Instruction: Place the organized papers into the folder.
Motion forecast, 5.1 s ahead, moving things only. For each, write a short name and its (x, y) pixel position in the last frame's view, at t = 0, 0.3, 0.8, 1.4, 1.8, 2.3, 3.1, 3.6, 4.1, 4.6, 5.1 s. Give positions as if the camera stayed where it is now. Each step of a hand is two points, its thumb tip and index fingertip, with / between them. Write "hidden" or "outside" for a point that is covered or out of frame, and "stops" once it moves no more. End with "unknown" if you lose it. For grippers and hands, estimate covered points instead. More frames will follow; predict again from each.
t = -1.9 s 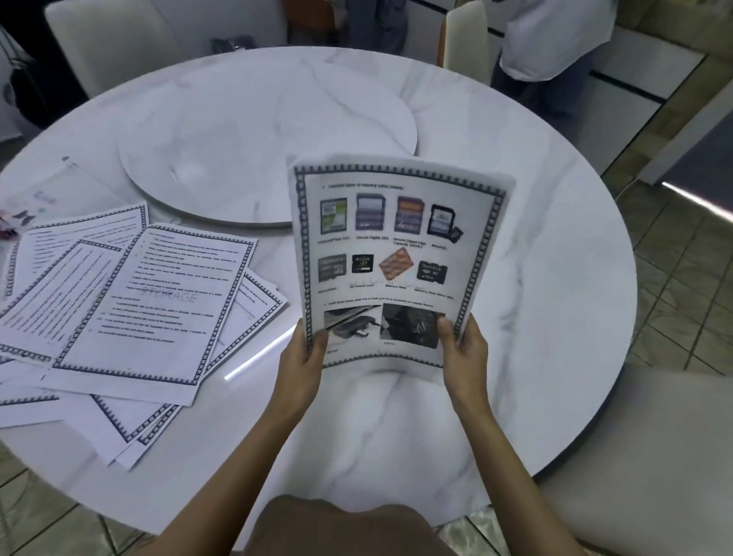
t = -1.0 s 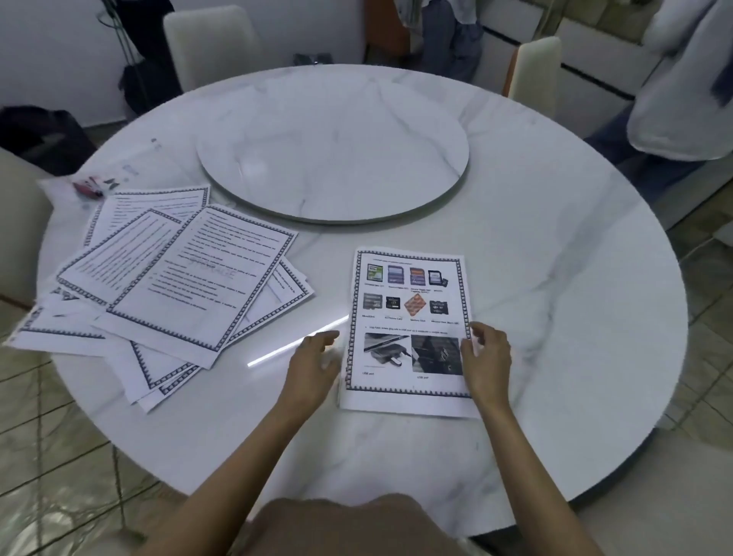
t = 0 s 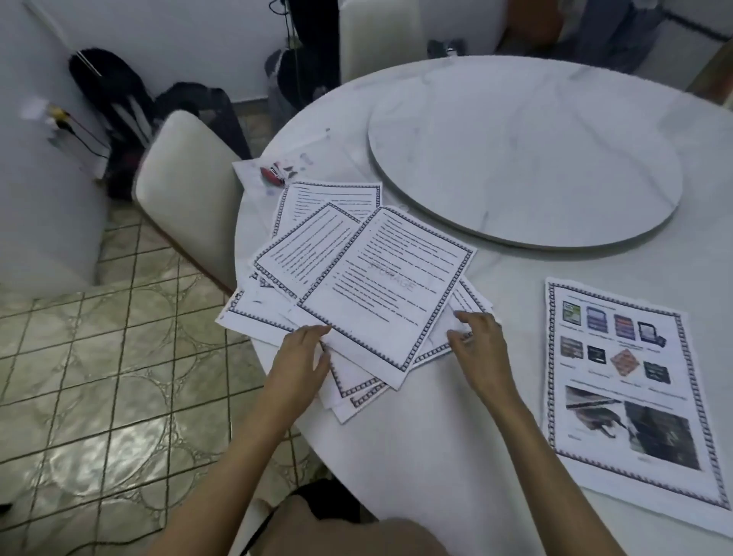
sheet with numbered text lists: (386, 287) (386, 287) (386, 287) (381, 285) (383, 281) (456, 317) (483, 354) (494, 324) (377, 262) (349, 284) (362, 231)
sheet with dense text lines: (307, 250) (307, 250) (307, 250) (313, 236) (309, 248) (336, 275) (330, 263) (331, 262) (297, 247) (288, 230) (305, 181)
left hand: (325, 349)/(327, 323) (293, 323)/(300, 300) (290, 281)/(296, 263) (309, 254)/(320, 248) (289, 220)/(303, 217) (266, 255)/(269, 239) (280, 214)/(274, 192) (290, 253)/(282, 244) (281, 261)/(280, 252) (286, 258)/(286, 257) (314, 218)/(320, 222)
right hand: (451, 332)/(455, 311) (427, 331)/(443, 309) (426, 330)/(443, 317) (402, 327)/(432, 335) (419, 329)/(425, 332) (504, 377)/(517, 380) (540, 422)/(540, 425) (548, 392)/(536, 388) (435, 271)/(431, 274) (396, 279)/(413, 274) (405, 246)/(394, 244)

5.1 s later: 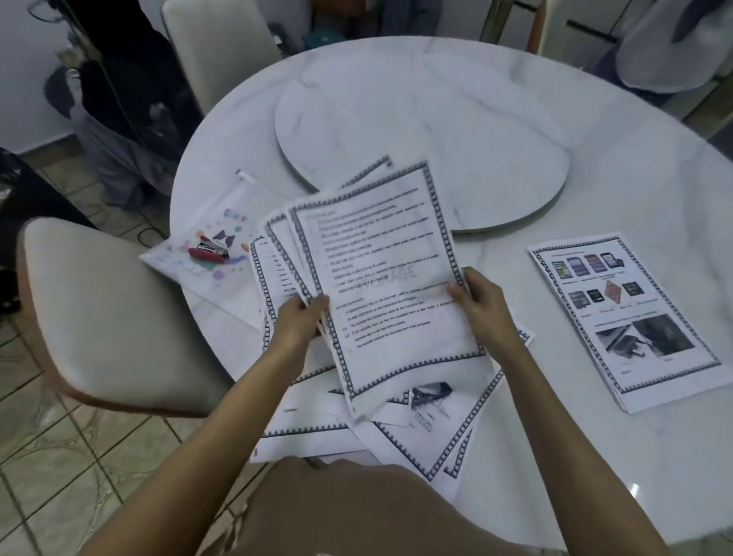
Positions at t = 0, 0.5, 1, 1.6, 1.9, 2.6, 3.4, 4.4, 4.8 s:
sheet with numbered text lists: (389, 284) (404, 225) (353, 255) (259, 296) (252, 294) (299, 315) (300, 279) (371, 296) (481, 293)
sheet with dense text lines: (289, 252) (297, 192) hidden hidden hidden hidden hidden hidden hidden
sheet with bulleted text: (270, 281) (270, 281) (270, 281) (352, 291) (351, 294) (376, 287) (369, 233) (438, 244) (565, 255)
sheet with storage terms table: (392, 406) (392, 406) (392, 406) (392, 406) (392, 406) (392, 406) (392, 406) (392, 406) (338, 326)
left hand: (326, 292)/(326, 290) (330, 256)/(336, 247) (288, 273)/(300, 272) (203, 319)/(210, 312) (198, 318)/(208, 311) (243, 332)/(253, 329) (243, 302)/(249, 291) (278, 306)/(277, 294) (284, 323)/(256, 304)
right hand: (447, 282)/(443, 286) (438, 282)/(440, 267) (419, 272)/(413, 283) (395, 316)/(407, 300) (399, 317)/(401, 311) (410, 320)/(403, 309) (391, 306)/(380, 294) (432, 295)/(424, 293) (533, 314)/(528, 310)

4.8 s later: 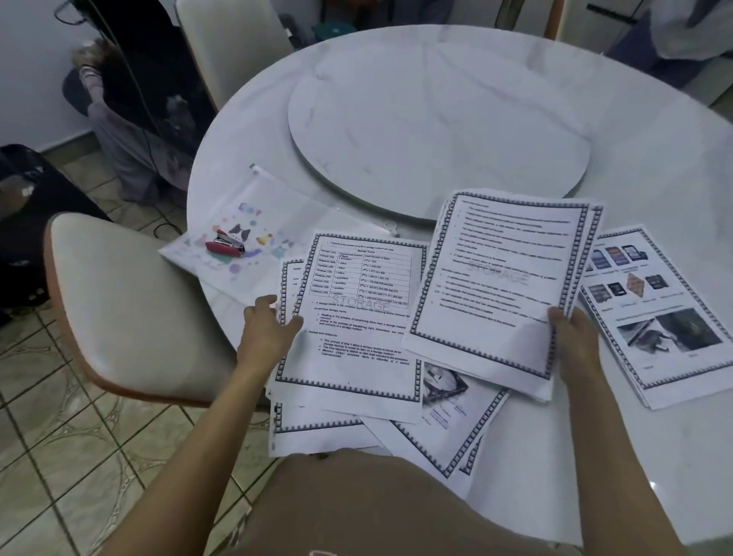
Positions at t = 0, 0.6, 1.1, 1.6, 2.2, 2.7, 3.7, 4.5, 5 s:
sheet with numbered text lists: (498, 287) (499, 301) (550, 289) (578, 284) (494, 292) (443, 305) (447, 302) (501, 294) (544, 302)
sheet with bulleted text: (588, 246) (590, 259) (667, 253) (711, 261) (590, 249) hidden hidden hidden hidden
sheet with storage terms table: (357, 319) (339, 314) (329, 274) (400, 296) (365, 308) (365, 308) (365, 308) (365, 308) (404, 302)
sheet with hard disk text: (312, 426) (312, 426) (312, 426) (312, 426) (315, 361) (291, 350) (255, 238) (290, 303) (287, 303)
left hand: (300, 316)/(273, 297) (258, 308)/(257, 309) (250, 279)/(250, 273) (323, 292)/(327, 290) (284, 321)/(263, 312) (259, 310)/(260, 328) (158, 222)/(168, 227) (240, 271)/(217, 258) (405, 389)/(408, 338)
right hand: (552, 307)/(546, 304) (556, 322)/(550, 317) (607, 318)/(602, 314) (633, 320)/(628, 312) (548, 310)/(543, 303) (502, 318)/(496, 314) (504, 316)/(496, 310) (561, 313)/(556, 304) (602, 336)/(600, 327)

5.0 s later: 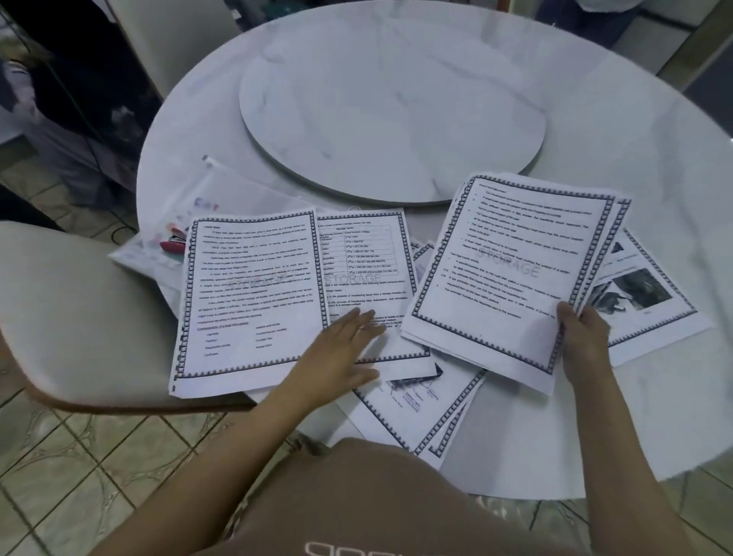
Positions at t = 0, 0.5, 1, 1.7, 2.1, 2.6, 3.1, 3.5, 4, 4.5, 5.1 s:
sheet with numbered text lists: (510, 275) (530, 292) (534, 300) (546, 305) (529, 300) (544, 305) (537, 307) (519, 315) hidden hidden hidden
sheet with storage terms table: (366, 287) (344, 274) (315, 251) (298, 233) stops
sheet with hard disk text: (252, 298) (225, 290) (210, 283) (196, 269) (196, 268) (196, 268) (196, 268) (196, 268) (196, 268) (196, 268) (204, 265)
sheet with hard drive diagram: (418, 399) (418, 399) (418, 399) (418, 399) (400, 348) (406, 310) (419, 221) (432, 288) (426, 326) (445, 310) (377, 234)
left hand: (380, 373)/(380, 322) (358, 345)/(355, 303) (326, 313)/(322, 278) (316, 286)/(317, 266) (348, 321)/(335, 302) (342, 265)/(348, 260) (311, 212)/(320, 202) (348, 276)/(354, 269) (360, 330)/(358, 316) (286, 289)/(281, 271) (152, 270)/(138, 267)
right hand: (564, 302)/(562, 294) (582, 324)/(580, 317) (584, 333)/(584, 323) (599, 340)/(598, 331) (581, 334)/(578, 324) (595, 342)/(593, 331) (583, 340)/(580, 330) (516, 325)/(507, 317) (479, 329)/(474, 327) (500, 322)/(494, 316) (433, 245)/(431, 241)

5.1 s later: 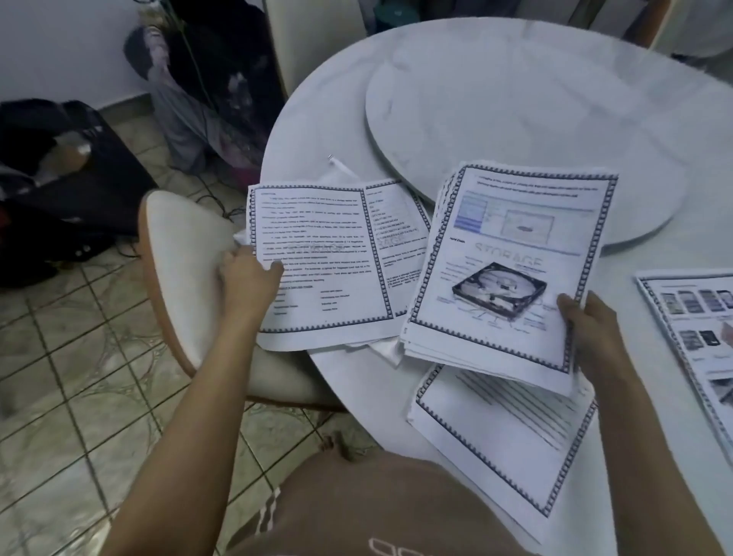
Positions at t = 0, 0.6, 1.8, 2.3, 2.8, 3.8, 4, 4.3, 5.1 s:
sheet with storage terms table: (399, 246) (399, 246) (399, 246) (399, 246) (376, 257) (380, 250) (373, 232) (439, 255) (544, 303)
sheet with hard disk text: (317, 264) (317, 261) (472, 305) (512, 381) (511, 385) (524, 385) (525, 381) (548, 392) (529, 445)
sheet with hard drive diagram: (506, 273) (444, 281) (589, 297) (541, 276) (537, 276) (544, 271) (542, 268) (584, 263) hidden
left hand: (275, 261)/(260, 253) (260, 249)/(259, 253) (402, 274)/(404, 267) (472, 345)/(469, 321) (362, 300)/(330, 283) (348, 277)/(346, 269) (333, 275)/(330, 266) (383, 285)/(394, 279) (475, 338)/(489, 298)
right hand: (562, 296)/(554, 289) (493, 283)/(487, 275) (581, 336)/(550, 317) (570, 379)/(560, 372) (582, 384)/(567, 377) (597, 378)/(578, 381) (601, 377)/(581, 381) (603, 374)/(586, 366) (613, 352)/(613, 332)

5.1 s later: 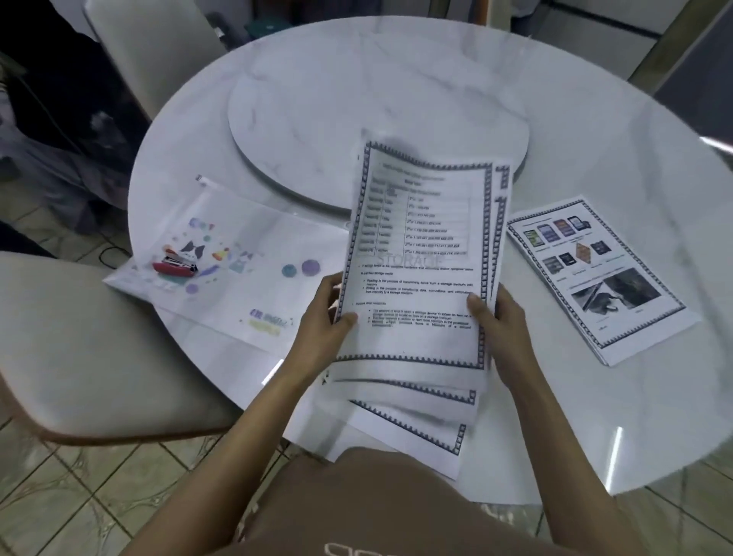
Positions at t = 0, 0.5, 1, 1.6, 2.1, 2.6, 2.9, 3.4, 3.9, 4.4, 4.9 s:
sheet with storage terms table: (421, 266) (427, 246) (465, 293) (470, 336) (459, 330) (449, 332) (450, 331) (490, 351) hidden hidden hidden
sheet with storage introduction text: (407, 436) (407, 436) (407, 436) (385, 366) (349, 304) (317, 261) (294, 232) (413, 353) (430, 329) (465, 245) (463, 258)
left hand: (352, 314)/(354, 274) (361, 296)/(350, 267) (356, 308)/(357, 296) (364, 331)/(366, 321) (276, 291)/(283, 298) (228, 261)/(245, 254) (213, 248)/(230, 246) (336, 328)/(342, 321) (353, 307)/(345, 313) (364, 232)/(370, 222) (368, 261)/(367, 250)
right hand: (469, 292)/(465, 275) (461, 300)/(458, 291) (515, 313)/(509, 305) (518, 350)/(513, 346) (507, 337)/(502, 335) (497, 339)/(491, 334) (496, 338)/(490, 334) (483, 326)/(461, 333) (466, 319)/(460, 304) (492, 275)/(489, 272) (487, 286)/(490, 276)

